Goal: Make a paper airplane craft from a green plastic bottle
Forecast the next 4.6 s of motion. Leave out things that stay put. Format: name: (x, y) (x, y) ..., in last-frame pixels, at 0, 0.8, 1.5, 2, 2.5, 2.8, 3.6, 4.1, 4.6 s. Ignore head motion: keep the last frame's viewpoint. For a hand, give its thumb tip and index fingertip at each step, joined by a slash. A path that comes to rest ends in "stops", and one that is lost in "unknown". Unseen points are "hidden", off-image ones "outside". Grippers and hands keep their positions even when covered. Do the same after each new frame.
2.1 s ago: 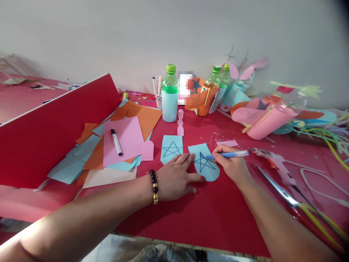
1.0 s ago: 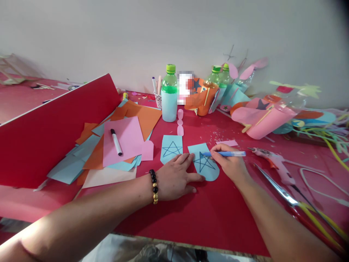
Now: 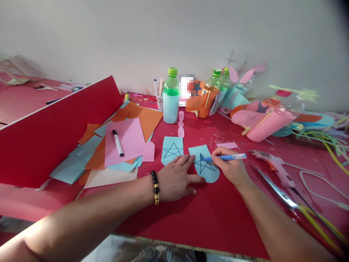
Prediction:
blue marker pen: (224, 158) (218, 162) (223, 159) (222, 160) (222, 160) (221, 160) (226, 156) (226, 156) (222, 154)
light blue paper wing with star: (204, 163) (204, 163) (204, 163) (204, 163) (204, 164) (204, 163) (205, 163) (205, 156) (203, 155)
left hand: (198, 192)/(206, 181) (198, 192)/(206, 181) (198, 192)/(206, 181) (198, 192)/(206, 181) (198, 192)/(206, 181) (198, 192)/(206, 181) (198, 188)/(205, 179) (192, 175)/(196, 168) (194, 182)/(202, 172)
right hand: (212, 156)/(214, 160) (207, 160)/(208, 164) (210, 158)/(212, 163) (210, 158)/(212, 162) (210, 159)/(211, 163) (209, 159)/(211, 164) (214, 153)/(214, 157) (217, 150)/(216, 151) (212, 150)/(213, 153)

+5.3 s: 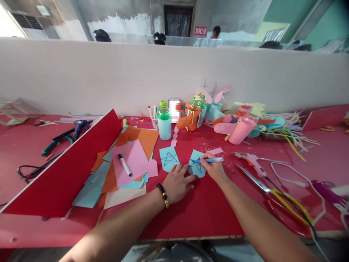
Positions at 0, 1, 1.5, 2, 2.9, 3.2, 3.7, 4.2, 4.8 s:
right hand: (201, 160)/(203, 162) (198, 164)/(199, 167) (199, 163)/(201, 166) (200, 162)/(201, 165) (201, 162)/(203, 165) (201, 162)/(203, 165) (202, 162)/(203, 165) (206, 161)/(207, 165) (207, 164)/(209, 167)

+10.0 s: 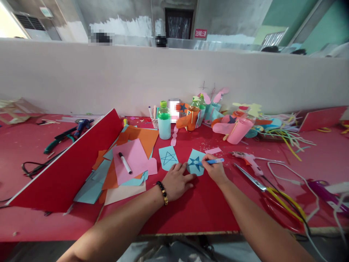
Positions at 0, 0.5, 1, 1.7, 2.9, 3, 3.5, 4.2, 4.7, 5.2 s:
blue marker pen: (211, 162) (212, 161) (216, 156) (215, 158) (210, 161) stops
left hand: (193, 186)/(197, 176) (193, 185)/(197, 176) (195, 187)/(202, 176) (191, 180)/(193, 170) stops
right hand: (203, 161)/(205, 165) (205, 160)/(207, 163) (209, 152)/(209, 154) (207, 155)/(207, 156) (203, 159)/(203, 162) stops

